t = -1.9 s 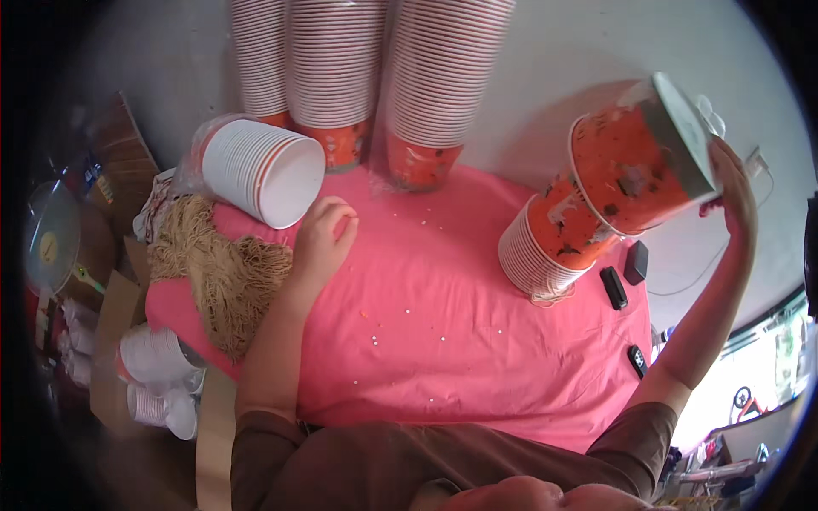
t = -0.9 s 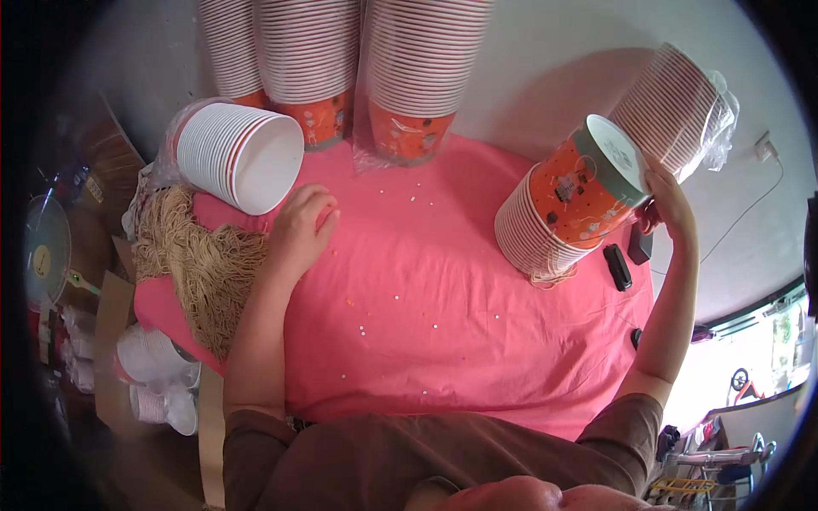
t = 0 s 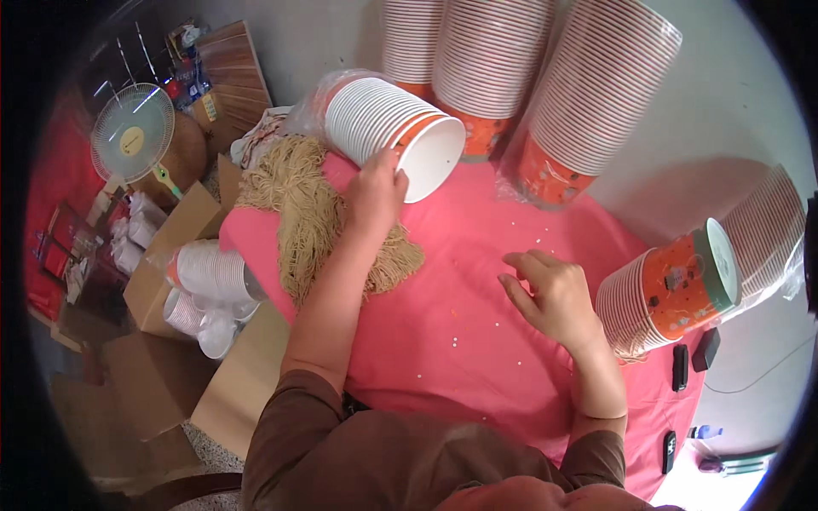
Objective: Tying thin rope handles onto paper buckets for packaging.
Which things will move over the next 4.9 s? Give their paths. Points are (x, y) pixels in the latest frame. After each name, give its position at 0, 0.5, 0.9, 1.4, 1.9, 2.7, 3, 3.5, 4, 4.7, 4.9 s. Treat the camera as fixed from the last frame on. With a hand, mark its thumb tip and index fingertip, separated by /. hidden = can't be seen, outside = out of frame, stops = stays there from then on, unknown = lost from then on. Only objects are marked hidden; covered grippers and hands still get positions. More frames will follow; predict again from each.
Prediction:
orange paper bucket: (428, 158) (510, 195) (512, 228) (537, 235) (533, 235) (533, 236) (533, 235) (535, 238) (541, 249) stops
left hand: (402, 169)/(393, 163) (460, 202)/(448, 167) (452, 196)/(452, 185) (485, 229)/(488, 205) (376, 222)/(370, 216) (373, 241)/(377, 237) (370, 246)/(369, 240) (478, 291)/(476, 287) (481, 292)/(479, 288) (492, 289)/(486, 288) (494, 287)/(489, 284)
right hand: (508, 278)/(512, 262) (509, 272)/(510, 235) (540, 279)/(534, 271) (523, 283)/(523, 269) (517, 284)/(526, 276) (517, 283)/(526, 277) (517, 283)/(526, 276) (517, 286)/(525, 275) (521, 295)/(518, 269) (514, 304)/(515, 282) (523, 284)/(518, 271)

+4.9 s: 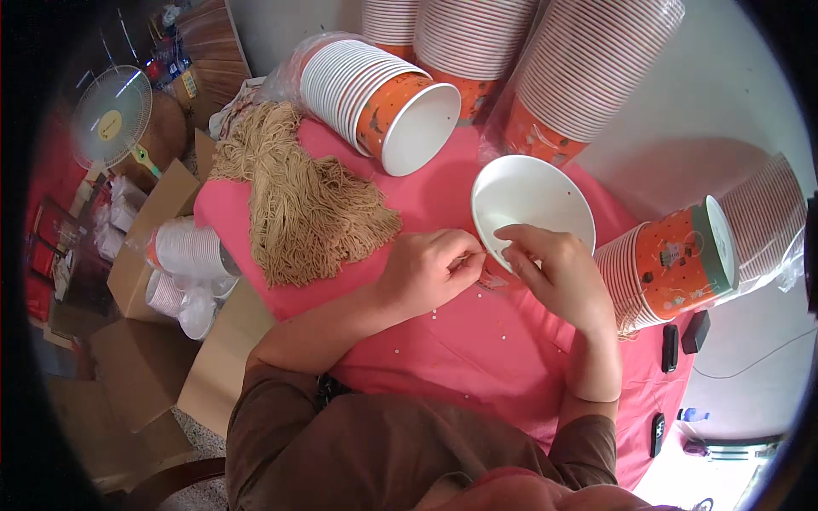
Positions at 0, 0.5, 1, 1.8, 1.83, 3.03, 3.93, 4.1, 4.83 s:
thin tan rope: (482, 257) (489, 250) (521, 227) (511, 261) (513, 261) (543, 242) (522, 254) (512, 246) (499, 254)
left hand: (478, 256)/(472, 253) (480, 258)/(476, 251) (454, 237)/(453, 231) (442, 231)/(454, 222) (443, 231)/(457, 222) (476, 192)/(496, 198) (496, 235)/(504, 241) (494, 236)/(500, 241) (494, 226)/(496, 232)
right hand: (509, 254)/(505, 240) (502, 250)/(497, 250) (614, 223)/(611, 217) (765, 339)/(752, 336) (761, 352)/(742, 345) (559, 242)/(556, 225) (532, 224)/(534, 209) (517, 245)/(522, 231) (503, 270)/(512, 256)

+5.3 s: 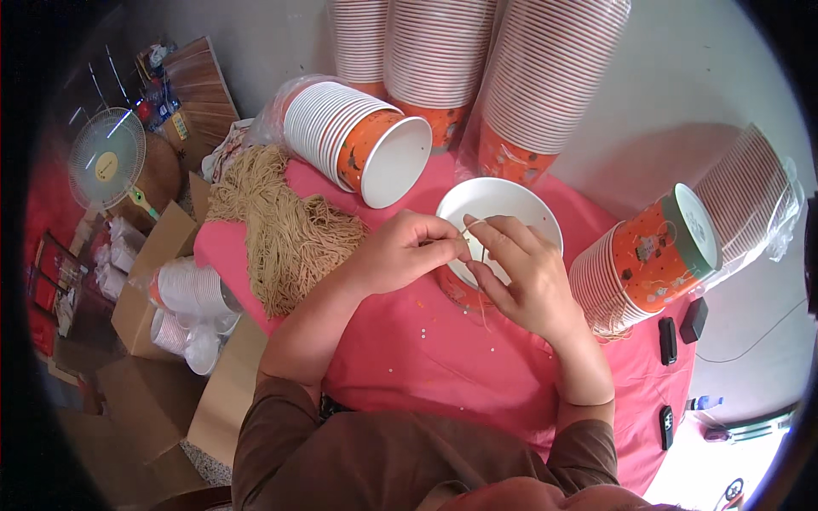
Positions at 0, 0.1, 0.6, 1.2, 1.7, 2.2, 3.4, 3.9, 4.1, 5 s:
thin tan rope: (481, 287) (481, 290) (482, 290) (487, 290) (475, 295) (471, 296) (481, 299) (483, 296) (486, 296) (501, 303)
left hand: (460, 246)/(467, 257) (460, 249)/(465, 258) (466, 261)/(471, 261) (461, 249)/(467, 250) (464, 257)/(470, 257) (467, 266)/(469, 258) (461, 252)/(464, 254) (460, 247)/(470, 250) (464, 246)/(473, 250) (460, 247)/(465, 240)
right hand: (478, 264)/(473, 230) (479, 264)/(474, 236) (487, 255)/(491, 243) (512, 250)/(515, 243) (484, 254)/(489, 249) (485, 259)/(490, 254) (483, 263)/(487, 253) (482, 261)/(480, 246) (481, 260)/(481, 244) (493, 260)/(495, 245)

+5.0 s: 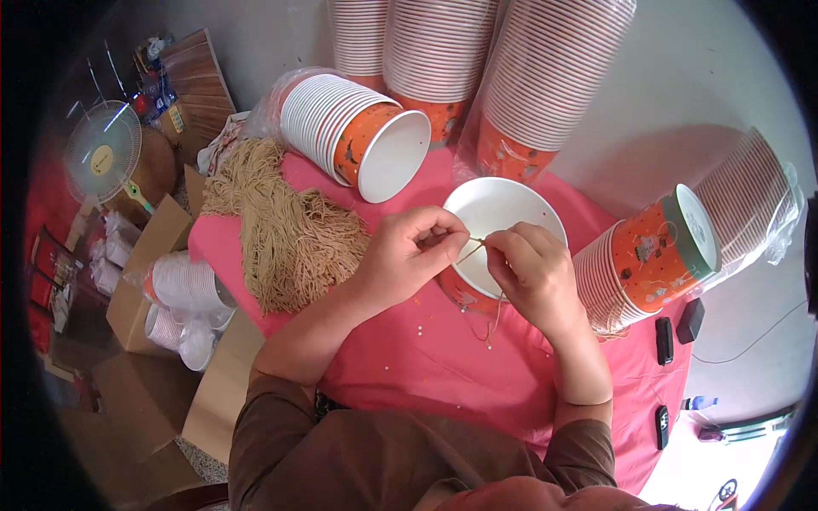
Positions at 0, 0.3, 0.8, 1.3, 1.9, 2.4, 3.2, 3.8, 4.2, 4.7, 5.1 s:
thin tan rope: (500, 301) (495, 300) (488, 247) (487, 245) (527, 236) (528, 237) (531, 231) (503, 231) (539, 207) (508, 227) (472, 233)
left hand: (459, 243)/(464, 236) (457, 241)/(456, 241) (471, 252)/(475, 239) (470, 250)/(469, 244) (453, 270)/(457, 260) (450, 272)/(459, 260) (449, 291)/(471, 270) (428, 210)/(436, 195) (471, 276)/(480, 275) (438, 231)/(439, 233) (475, 263)/(482, 267)
right hand: (493, 257)/(495, 242) (502, 251)/(503, 246) (503, 259)/(503, 243) (501, 259)/(502, 245) (586, 223)/(593, 215) (580, 222)/(586, 218) (582, 222)/(585, 211) (529, 253)/(529, 236) (552, 224)/(555, 217) (557, 211)/(556, 188) (491, 277)/(482, 246)

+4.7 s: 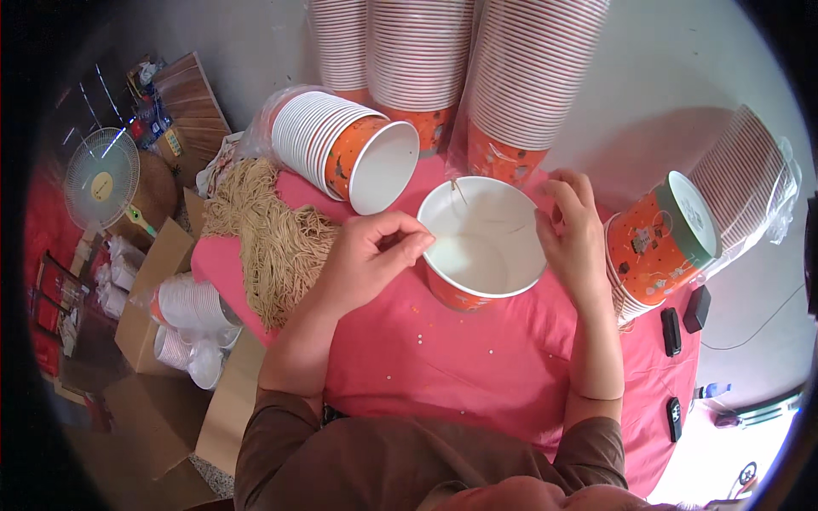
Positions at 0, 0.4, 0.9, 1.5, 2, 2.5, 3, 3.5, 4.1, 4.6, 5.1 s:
orange paper bucket: (481, 243) (481, 243) (481, 243) (481, 243) (479, 239) (508, 227) (529, 225) (530, 226) (517, 231) (507, 234) (498, 241)
thin tan rope: (498, 231) (462, 240) (471, 256) (446, 237) (468, 261) (490, 229) (511, 221) stops
left hand: (428, 241)/(429, 242) (466, 269)/(474, 273) (456, 265)/(460, 268) (470, 283)/(465, 275) (474, 291)/(471, 281) (466, 283)/(466, 271) (454, 282)/(467, 269) (454, 284)/(467, 271) (458, 273)/(465, 258) (470, 291)/(460, 278) (449, 261)/(443, 256)
right hand: (548, 211)/(545, 188) (483, 282)/(472, 253) (507, 257)/(505, 251) (472, 300)/(459, 250) (523, 255)/(525, 252) (521, 274)/(521, 269) (520, 286)/(522, 281) (515, 291)/(517, 284) (503, 313)/(495, 292) (487, 287)/(480, 272) (495, 273)/(493, 255)

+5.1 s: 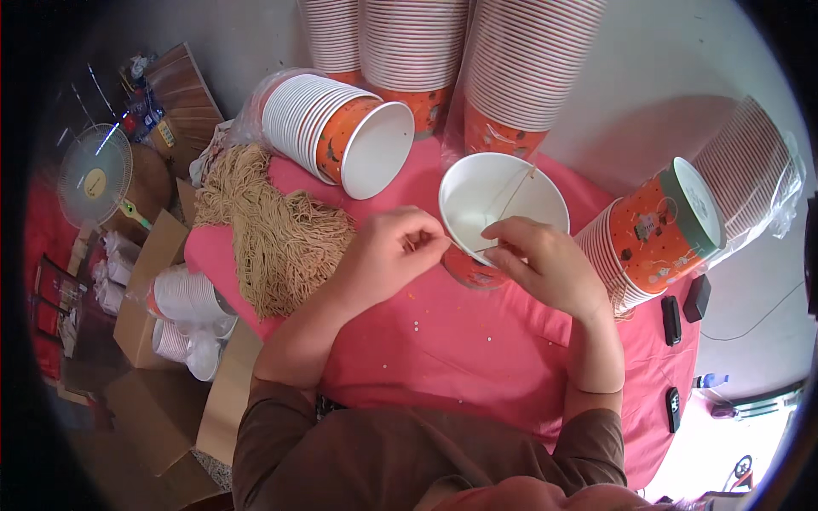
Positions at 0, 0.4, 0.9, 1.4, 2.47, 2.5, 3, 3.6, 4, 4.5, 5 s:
left hand: (445, 246)/(439, 241) (423, 219)/(439, 216) (455, 248)/(467, 242) (460, 246)/(457, 241) (457, 240)/(464, 241) (458, 240)/(465, 240) (455, 248)/(459, 248) (463, 256)/(468, 249) (462, 266)/(459, 262) (463, 257)/(464, 247) (455, 246)/(455, 243)
right hand: (493, 258)/(491, 240) (509, 244)/(507, 225) (488, 250)/(483, 232) (494, 257)/(480, 240) (489, 247)/(490, 235) (490, 245)/(492, 234) (488, 252)/(489, 246) (477, 254)/(481, 246) (478, 254)/(478, 251) (478, 251)/(477, 255) (472, 260)/(490, 241)

